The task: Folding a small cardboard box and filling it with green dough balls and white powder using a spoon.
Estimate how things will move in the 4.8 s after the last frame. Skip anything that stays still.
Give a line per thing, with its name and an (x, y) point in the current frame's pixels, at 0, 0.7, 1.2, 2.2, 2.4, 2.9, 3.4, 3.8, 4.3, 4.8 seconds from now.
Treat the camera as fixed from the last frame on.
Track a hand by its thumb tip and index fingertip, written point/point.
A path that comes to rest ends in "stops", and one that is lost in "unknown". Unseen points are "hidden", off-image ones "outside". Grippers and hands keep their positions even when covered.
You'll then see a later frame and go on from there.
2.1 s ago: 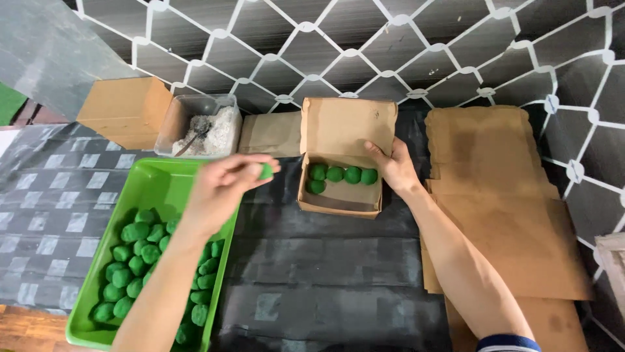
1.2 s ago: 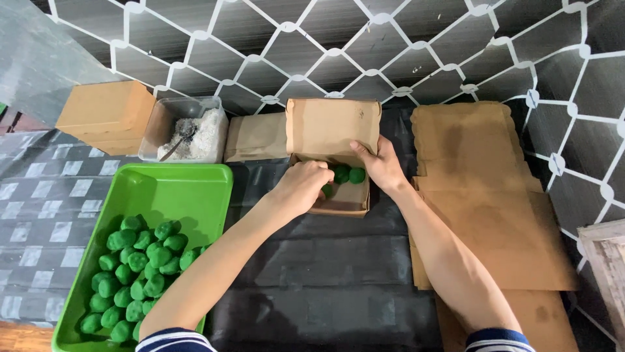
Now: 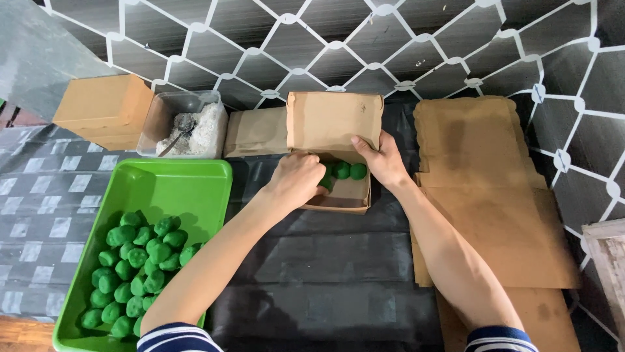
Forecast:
green dough ball: hidden hidden hidden (195, 187) (272, 193) (344, 187) stops
left hand: (320, 191)/(313, 179) (325, 181)/(321, 181) (312, 167)/(302, 168) (200, 200)/(205, 176) (280, 212)/(285, 182) (340, 193)/(349, 183) (337, 195)/(338, 189) (333, 193)/(341, 176) (239, 201)/(231, 198) (180, 233)/(181, 210)

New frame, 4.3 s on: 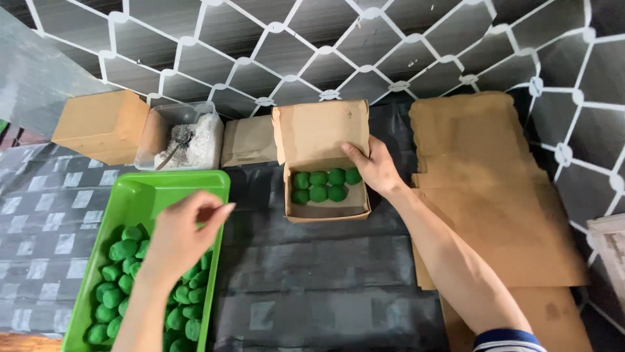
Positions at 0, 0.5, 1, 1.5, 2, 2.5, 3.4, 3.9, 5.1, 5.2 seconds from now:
small open cardboard box: (325, 166) (325, 167) (321, 166) (322, 162) (323, 161) (323, 161) (321, 162) (323, 163) (326, 153) (325, 151)
green dough ball: hidden hidden (264, 195) (355, 196) (356, 194) (355, 196) (354, 189) (347, 180) stops
left hand: (233, 211)/(226, 209) (180, 244)/(180, 221) (276, 216)/(275, 180) (347, 203)/(351, 188) (344, 199)/(349, 188) (343, 199)/(355, 189) (343, 191)/(347, 179) (359, 246)/(339, 213) (358, 227)/(343, 193) (347, 206)/(339, 179)

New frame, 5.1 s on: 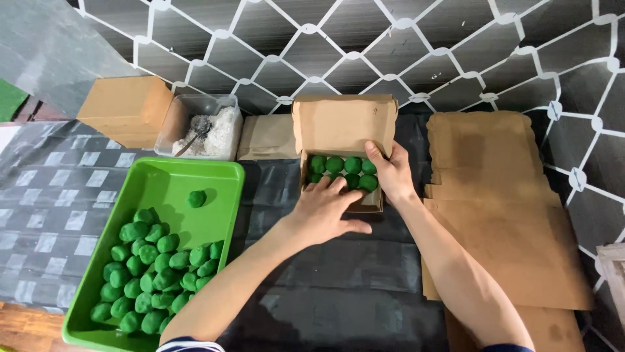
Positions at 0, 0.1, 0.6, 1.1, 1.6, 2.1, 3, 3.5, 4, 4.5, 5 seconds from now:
metal spoon: (193, 138) (193, 138) (193, 136) (192, 136) (199, 135) (195, 132) (191, 138) (181, 141) (198, 116) (177, 118) (188, 141)
left hand: (372, 232)/(358, 197) (365, 209)/(357, 182) (183, 140)/(183, 134) (190, 144)/(186, 136) (194, 143)/(195, 142) (186, 135)/(192, 131) (188, 150)/(191, 150) (173, 142)/(177, 151) (190, 134)/(196, 131) (172, 139)/(168, 132) (188, 146)/(195, 144)

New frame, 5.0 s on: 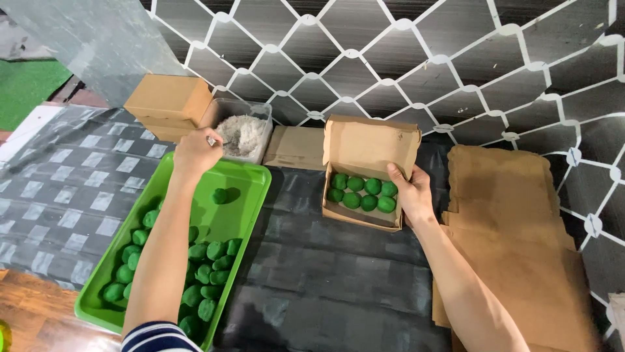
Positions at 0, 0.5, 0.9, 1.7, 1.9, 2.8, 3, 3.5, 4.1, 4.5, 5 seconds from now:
metal spoon: (220, 143) (216, 144) (209, 143) (208, 146) (207, 147) (307, 183) (331, 192) (355, 211) (361, 214) (335, 208) (214, 128)
left hand: (220, 147)/(226, 146) (204, 151)/(203, 148) (202, 152)/(200, 151) (203, 154)/(198, 154) (202, 156)/(199, 162) (290, 191)/(286, 197) (311, 194)/(307, 199) (340, 209)/(330, 215) (332, 213)/(334, 222) (317, 211)/(311, 217) (202, 141)/(196, 148)

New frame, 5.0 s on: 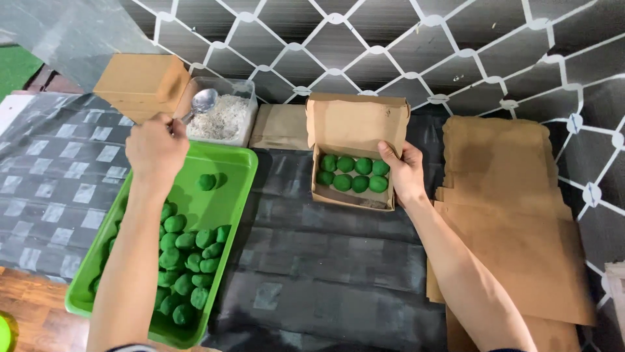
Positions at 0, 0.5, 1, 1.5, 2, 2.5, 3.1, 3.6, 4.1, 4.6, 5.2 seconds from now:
metal spoon: (193, 111) (202, 119) (206, 116) (199, 123) (198, 125) (197, 127) (201, 124) (212, 130) (275, 159) (318, 181) (325, 193)
left hand: (181, 126)/(177, 134) (197, 118)/(191, 119) (202, 123)/(203, 124) (187, 137)/(188, 141) (184, 142)/(186, 147) (185, 142)/(188, 150) (183, 141)/(190, 148) (193, 139)/(197, 158) (253, 169)/(248, 191) (297, 185)/(289, 194) (299, 192)/(294, 198)

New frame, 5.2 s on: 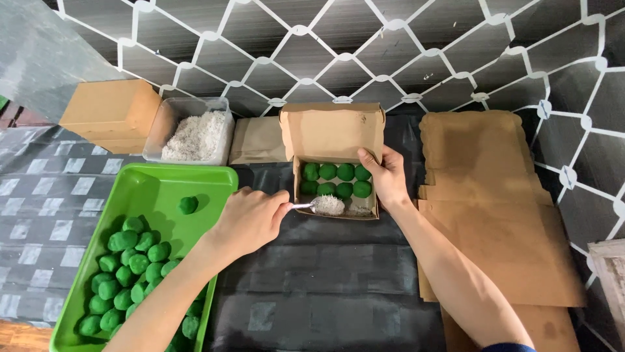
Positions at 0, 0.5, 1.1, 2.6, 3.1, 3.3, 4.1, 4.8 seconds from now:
left hand: (281, 208)/(276, 215) (288, 209)/(291, 209) (272, 213)/(277, 217) (274, 206)/(279, 216) (275, 206)/(281, 216) (283, 206)/(285, 218) (284, 215)/(289, 224) (272, 208)/(273, 214)
right hand: (360, 149)/(360, 154) (360, 150)/(359, 152) (362, 150)/(361, 153) (360, 151)/(359, 156) (362, 151)/(362, 156) (362, 152)/(361, 156) (361, 152)/(361, 156) (384, 140)/(377, 135)

